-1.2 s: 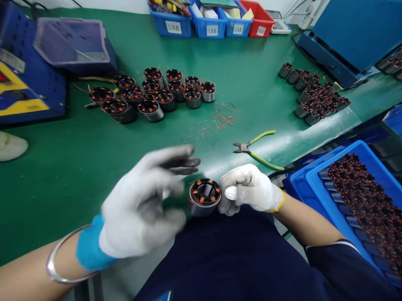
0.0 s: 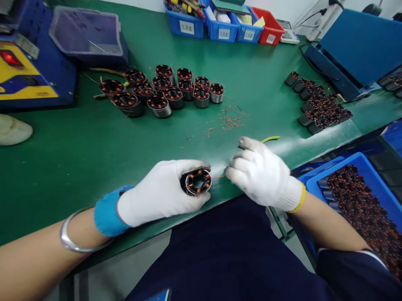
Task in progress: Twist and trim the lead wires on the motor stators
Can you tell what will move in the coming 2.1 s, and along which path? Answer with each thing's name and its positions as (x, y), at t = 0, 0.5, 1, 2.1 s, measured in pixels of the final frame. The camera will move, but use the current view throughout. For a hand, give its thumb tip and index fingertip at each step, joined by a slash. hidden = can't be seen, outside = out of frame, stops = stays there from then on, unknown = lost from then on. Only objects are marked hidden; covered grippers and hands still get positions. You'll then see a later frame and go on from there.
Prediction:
copper-wound motor stator: (197, 181) (187, 161) (182, 152) (188, 158)
green-handled wire cutters: (269, 140) (259, 150) (257, 143) (233, 160)
left hand: (207, 190)/(209, 174) (192, 169)/(197, 158) (196, 150)/(193, 156) (199, 172)/(184, 149)
right hand: (234, 172)/(230, 176) (273, 166)/(270, 135) (261, 154)/(256, 135) (232, 174)/(225, 159)

